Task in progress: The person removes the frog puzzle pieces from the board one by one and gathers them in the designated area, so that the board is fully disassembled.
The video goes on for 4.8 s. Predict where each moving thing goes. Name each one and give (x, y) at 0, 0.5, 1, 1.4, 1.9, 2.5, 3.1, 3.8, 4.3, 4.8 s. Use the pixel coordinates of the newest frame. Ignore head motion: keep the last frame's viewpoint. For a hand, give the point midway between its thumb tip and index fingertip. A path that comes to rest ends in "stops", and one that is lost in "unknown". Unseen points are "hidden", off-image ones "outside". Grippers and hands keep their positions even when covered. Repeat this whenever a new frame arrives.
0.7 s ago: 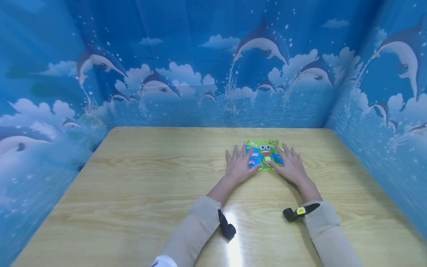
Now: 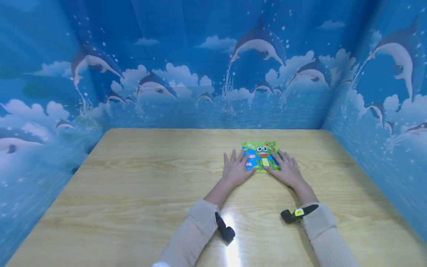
frog puzzle board: (262, 156) (260, 159) (255, 166) (251, 169) (245, 173) (239, 177) (233, 183) (227, 188) (223, 191) (222, 193)

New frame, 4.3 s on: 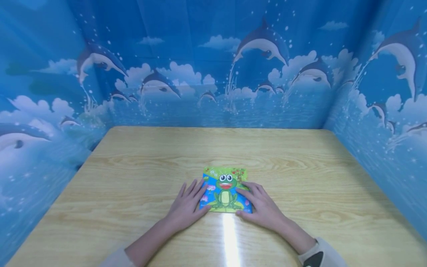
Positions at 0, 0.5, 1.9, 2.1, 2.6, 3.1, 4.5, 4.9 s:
right hand: (235, 201) (234, 202) (213, 177) (211, 176) (211, 176) stops

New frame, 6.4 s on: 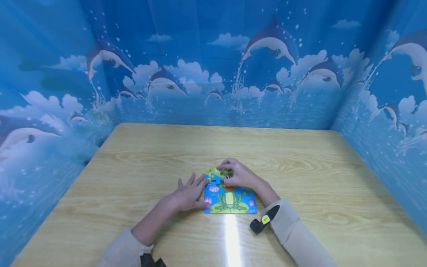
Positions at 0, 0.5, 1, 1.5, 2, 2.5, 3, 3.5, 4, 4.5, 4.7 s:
green and blue puzzle piece: (219, 175) (231, 171) (252, 173) (263, 176) stops
right hand: (218, 175) (231, 172) (254, 172) (265, 175) (265, 176) (264, 176) (264, 176) (264, 176) (257, 172) (234, 175) (232, 176)

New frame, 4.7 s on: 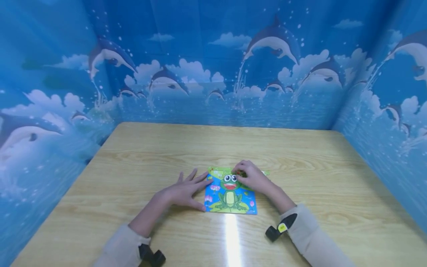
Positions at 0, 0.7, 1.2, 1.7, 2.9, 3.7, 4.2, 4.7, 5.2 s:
puzzle piece with frog eyes: (230, 177) (230, 177) (230, 177) (230, 177) (231, 176) (232, 176) (235, 175) (252, 173) (267, 173)
right hand: (233, 176) (233, 174) (233, 174) (233, 174) (234, 175) (234, 174) (237, 173) (256, 170) (272, 171)

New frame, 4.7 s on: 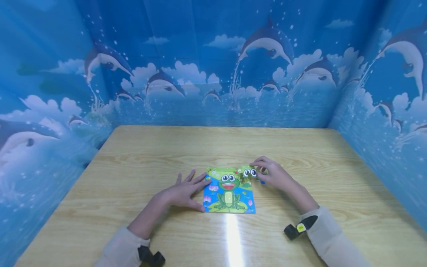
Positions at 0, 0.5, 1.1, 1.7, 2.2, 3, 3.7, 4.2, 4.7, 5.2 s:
puzzle piece with frog eyes: (250, 172) (264, 172) (276, 173) (280, 175) stops
right hand: (253, 170) (269, 169) (281, 171) (284, 173) (284, 173) (284, 173) (284, 173) (275, 170) (247, 172) (241, 174)

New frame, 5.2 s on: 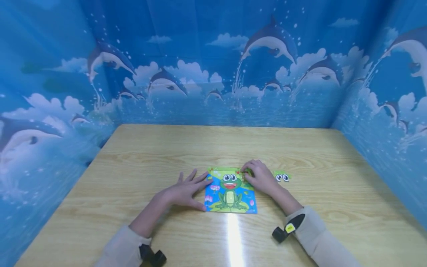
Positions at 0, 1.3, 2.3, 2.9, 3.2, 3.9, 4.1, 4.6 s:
puzzle piece with fruit tree: (244, 177) (243, 177) (243, 177) (245, 177) (246, 176) (252, 174) (259, 172) (277, 173)
right hand: (243, 174) (242, 173) (242, 174) (243, 177) (243, 178) (254, 172) (261, 171) (281, 171)

